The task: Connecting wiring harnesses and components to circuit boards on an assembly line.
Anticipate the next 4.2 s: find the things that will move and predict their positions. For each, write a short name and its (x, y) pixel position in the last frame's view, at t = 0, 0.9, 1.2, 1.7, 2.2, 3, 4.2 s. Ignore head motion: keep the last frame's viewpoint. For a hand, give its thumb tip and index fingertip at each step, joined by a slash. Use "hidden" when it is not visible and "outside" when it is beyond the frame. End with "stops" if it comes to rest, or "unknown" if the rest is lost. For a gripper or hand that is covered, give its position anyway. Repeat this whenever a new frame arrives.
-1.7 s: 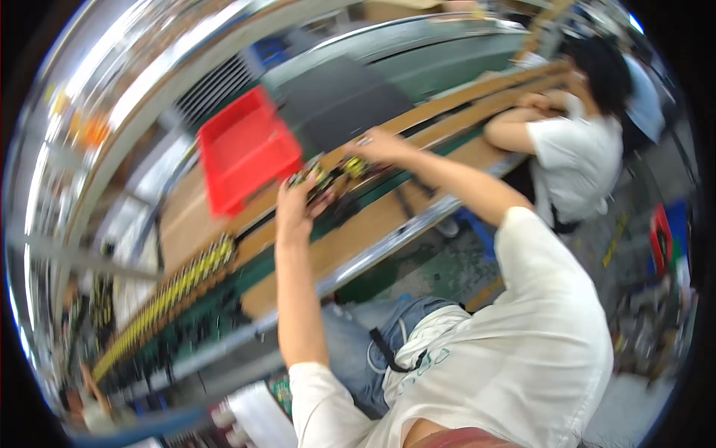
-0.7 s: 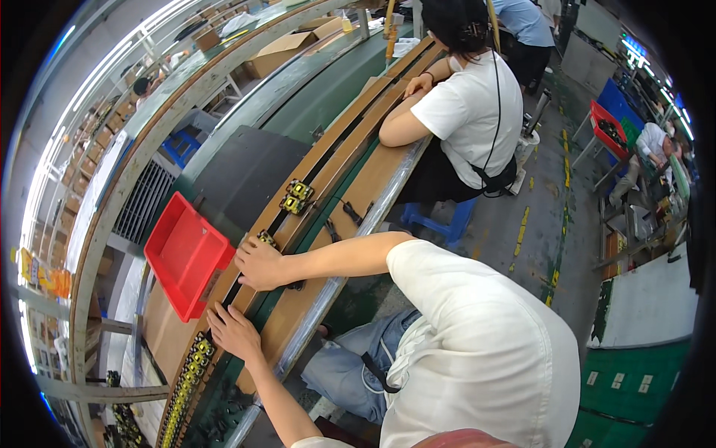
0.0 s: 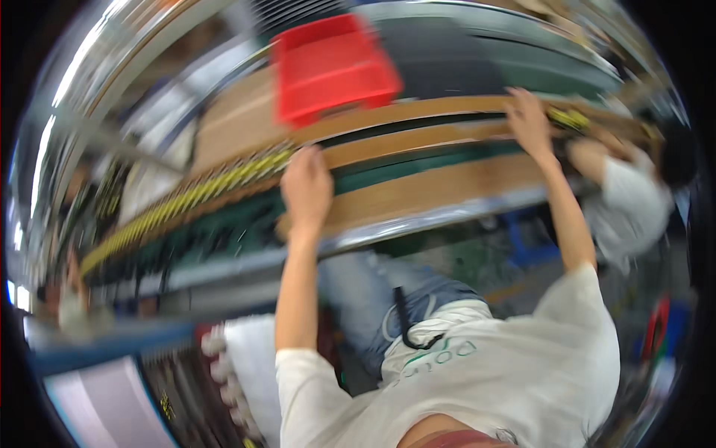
yellow power board with black cable: hidden (285, 159) (406, 128) (463, 110) (431, 161) (210, 341) (204, 334)
yellow power board with black cable: hidden (267, 164) (387, 130) (448, 118) (419, 179) (209, 358) (219, 380)
yellow power board with black cable: hidden (250, 171) (365, 136) (430, 122) (386, 204) (320, 420) (313, 422)
yellow power board with black cable: hidden (237, 174) (342, 141) (411, 118) (358, 217) (326, 429) (321, 431)
left hand: (313, 162)/(311, 153) (238, 181)/(232, 172) (320, 144)/(308, 135) (431, 124)/(402, 107) (382, 216)/(355, 190) (324, 424)/(305, 413) (315, 426)/(302, 416)
right hand: (506, 107)/(504, 90) (432, 131)/(431, 120) (456, 119)/(460, 111) (445, 112)/(456, 100) (420, 169)/(402, 146) (199, 358)/(203, 352) (192, 342)/(208, 327)

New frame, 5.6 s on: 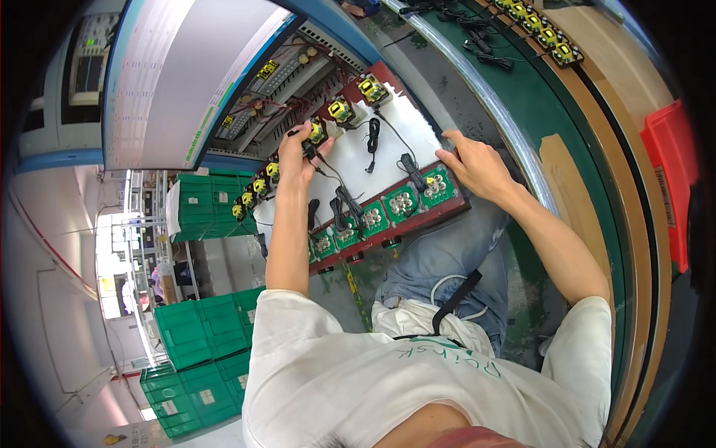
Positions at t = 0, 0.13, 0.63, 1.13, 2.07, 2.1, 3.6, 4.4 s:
yellow power board with black cable: (302, 140) (299, 140) (289, 147) (291, 148) stops
left hand: (306, 123)/(307, 127) (304, 124)/(307, 129) (287, 122)/(291, 139) (300, 136)/(289, 134) (379, 179)/(391, 176) (378, 181)/(391, 177) (372, 184)/(386, 175) (391, 190)/(392, 181)
right hand: (441, 153)/(447, 136) (440, 154)/(446, 140) (442, 155)/(451, 149) (448, 150)/(448, 139) (417, 215)/(414, 204) (418, 215)/(416, 204) (447, 156)/(448, 155) (448, 169)/(453, 169)

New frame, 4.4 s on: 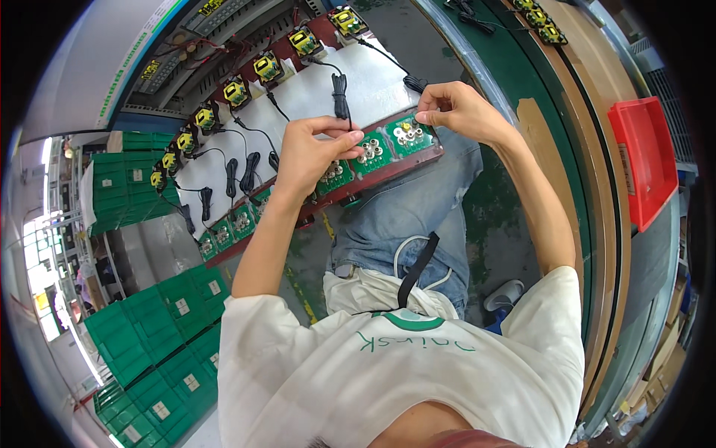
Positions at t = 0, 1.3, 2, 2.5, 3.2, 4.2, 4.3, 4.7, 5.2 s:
left hand: (357, 137)/(355, 127) (276, 187)/(271, 179) (265, 183)/(264, 168) (297, 169)/(296, 161) (294, 177)/(290, 171) (293, 177)/(290, 172) (293, 175)/(290, 170) (296, 181)/(290, 177) (234, 208)/(231, 219)
right hand: (421, 118)/(424, 119) (357, 185)/(350, 176) (350, 150)/(340, 148) (346, 150)/(334, 152) (342, 152)/(332, 151) (375, 179)/(373, 169) (383, 193)/(382, 185) (373, 206)/(385, 202) (294, 209)/(317, 206)

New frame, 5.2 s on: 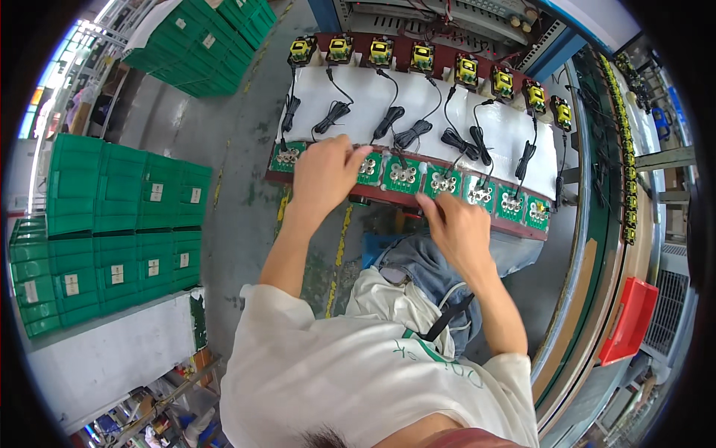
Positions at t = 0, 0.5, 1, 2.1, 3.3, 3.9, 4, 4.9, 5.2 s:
pair of yellow power boards with cables: (402, 55) (402, 55) (402, 55) (404, 64) outside (569, 392) (566, 394) (554, 386) outside
pair of yellow power boards with cables: (321, 50) (321, 50) (321, 50) (323, 55) (232, 2) (593, 358) (587, 360) outside outside
left hand: (358, 152)/(341, 159) (372, 147)/(349, 157) (287, 147)/(270, 162) (313, 39)/(310, 46) (218, 8)/outside (591, 372)/(601, 351) (588, 378)/(596, 359) (598, 340)/(604, 331) (584, 330)/(597, 326)
right hand: (425, 202)/(442, 214) (397, 155)/(424, 164) (312, 156)/(342, 157) (407, 54)/(431, 63) outside (577, 396)/(577, 397) (574, 397)/(573, 401) (584, 389)/(580, 399) (578, 363)/(589, 368)

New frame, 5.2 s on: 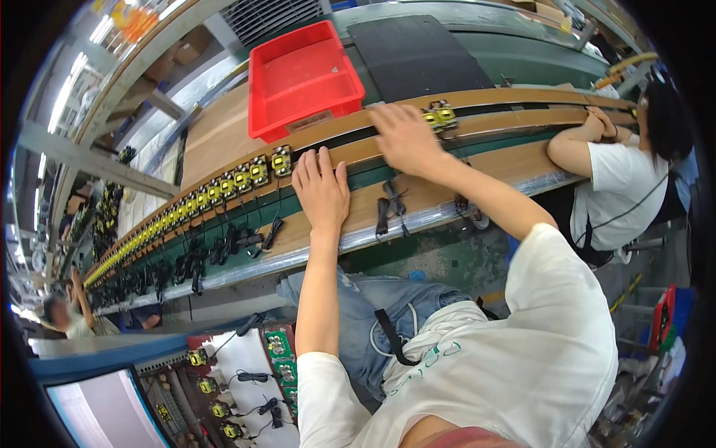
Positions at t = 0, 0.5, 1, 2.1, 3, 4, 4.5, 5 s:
yellow power board with black cable: (281, 161) (281, 161) (293, 157) (423, 105) (232, 441) (230, 435) (239, 435) outside
yellow power board with black cable: (260, 170) (260, 170) (274, 164) (407, 115) outside outside stops
yellow power board with black cable: (243, 178) (243, 178) (256, 171) (379, 127) (372, 440) (375, 443) outside outside
yellow power board with black cable: (228, 185) (228, 185) (241, 174) (359, 140) outside outside outside outside
left hand: (342, 164)/(326, 150) (335, 164)/(320, 152) (245, 179)/(236, 174) (391, 143)/(352, 129) outside/(360, 447) outside outside outside
right hand: (382, 135)/(377, 113) (501, 95)/(503, 73) (435, 109)/(439, 92) (414, 113)/(405, 96) outside/(223, 446) (232, 441)/(235, 425) (236, 443)/(226, 426) (261, 338)/(248, 334)

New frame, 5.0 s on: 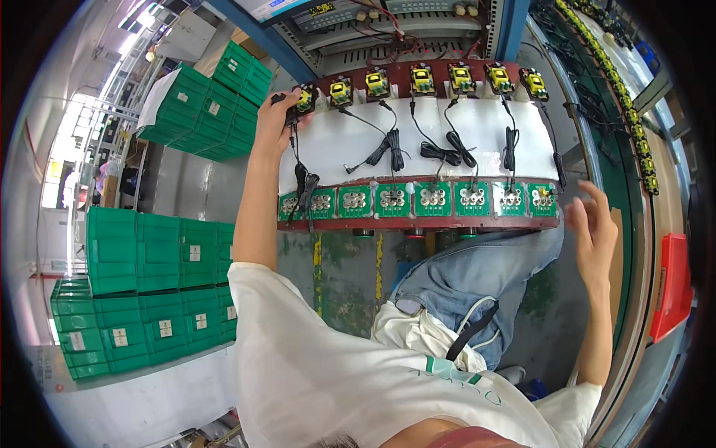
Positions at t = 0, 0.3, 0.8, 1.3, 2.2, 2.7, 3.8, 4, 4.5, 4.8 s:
left hand: (295, 90)/(293, 94) (289, 86)/(289, 97) (277, 88)/(272, 100) (367, 154)/(347, 153) (286, 196)/(294, 190) (344, 194)/(346, 185) (351, 188)/(349, 190) (354, 189)/(351, 191) (338, 184)/(329, 188) (320, 183)/(310, 188)
right hand: (575, 202)/(574, 182) (584, 243)/(583, 228) (559, 259)/(559, 249) (537, 275)/(537, 267) (361, 162)/(355, 154) (381, 160)/(380, 152) (396, 179)/(401, 179) (397, 179)/(401, 177) (402, 181)/(399, 175) (376, 183)/(375, 173)

